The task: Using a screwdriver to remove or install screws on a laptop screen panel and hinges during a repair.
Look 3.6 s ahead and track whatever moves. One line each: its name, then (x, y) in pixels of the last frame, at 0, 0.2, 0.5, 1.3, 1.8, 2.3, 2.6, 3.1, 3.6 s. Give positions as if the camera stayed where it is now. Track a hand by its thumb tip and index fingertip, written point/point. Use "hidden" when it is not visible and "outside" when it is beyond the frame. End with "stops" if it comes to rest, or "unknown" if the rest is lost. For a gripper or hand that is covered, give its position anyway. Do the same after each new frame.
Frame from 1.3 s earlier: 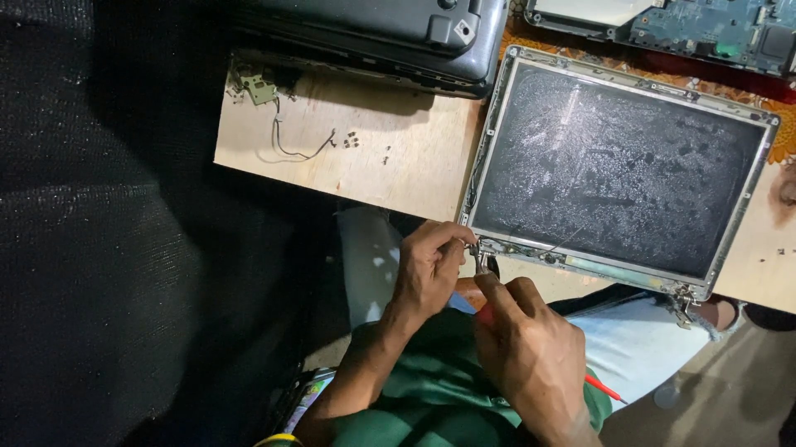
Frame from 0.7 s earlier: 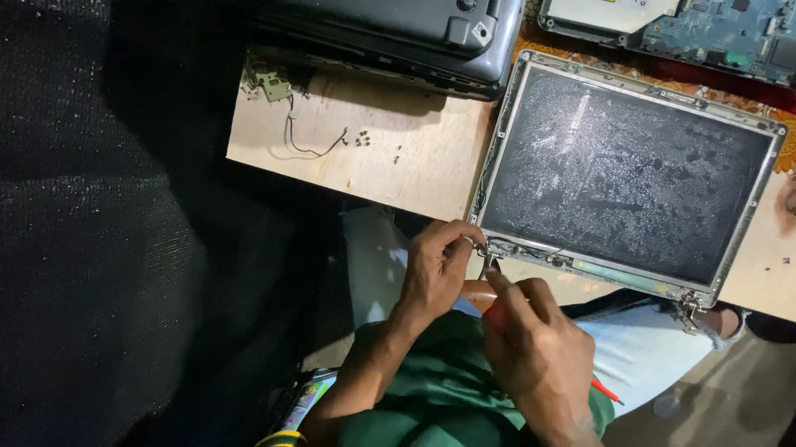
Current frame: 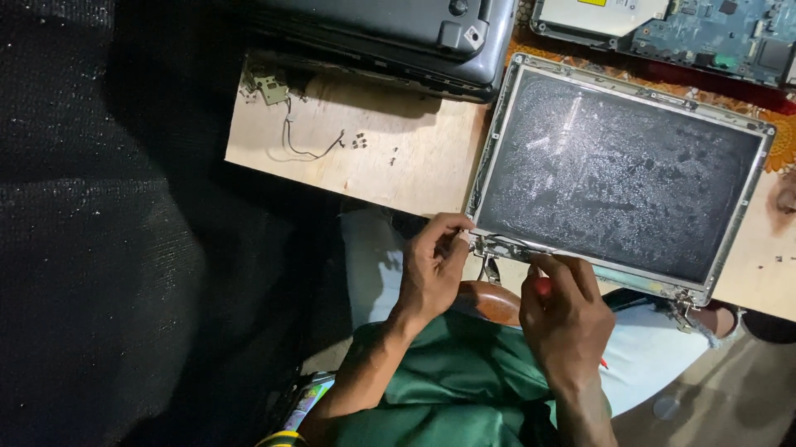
red-handled screwdriver: (542, 286) (541, 291) (536, 296) (579, 331) (579, 344) (590, 355) (579, 353) stops
tiny metal screw: (464, 233) (462, 233) (436, 220) (362, 184) (394, 163) stops
left hand: (464, 238)/(474, 230) (465, 240)/(470, 227) (459, 252)/(458, 218) (359, 188)/(365, 176) (394, 169)/(391, 163) (387, 166)/(385, 168) (389, 166)/(390, 156) (398, 165)/(399, 150) (391, 162)/(391, 166)
right hand: (534, 278)/(533, 257) (527, 276)/(531, 262) (524, 279)/(524, 271) (566, 350)/(557, 316) (567, 351)/(568, 304) (571, 365)/(585, 313) (559, 357)/(573, 313) (557, 355)/(567, 310) (565, 356)/(572, 309)

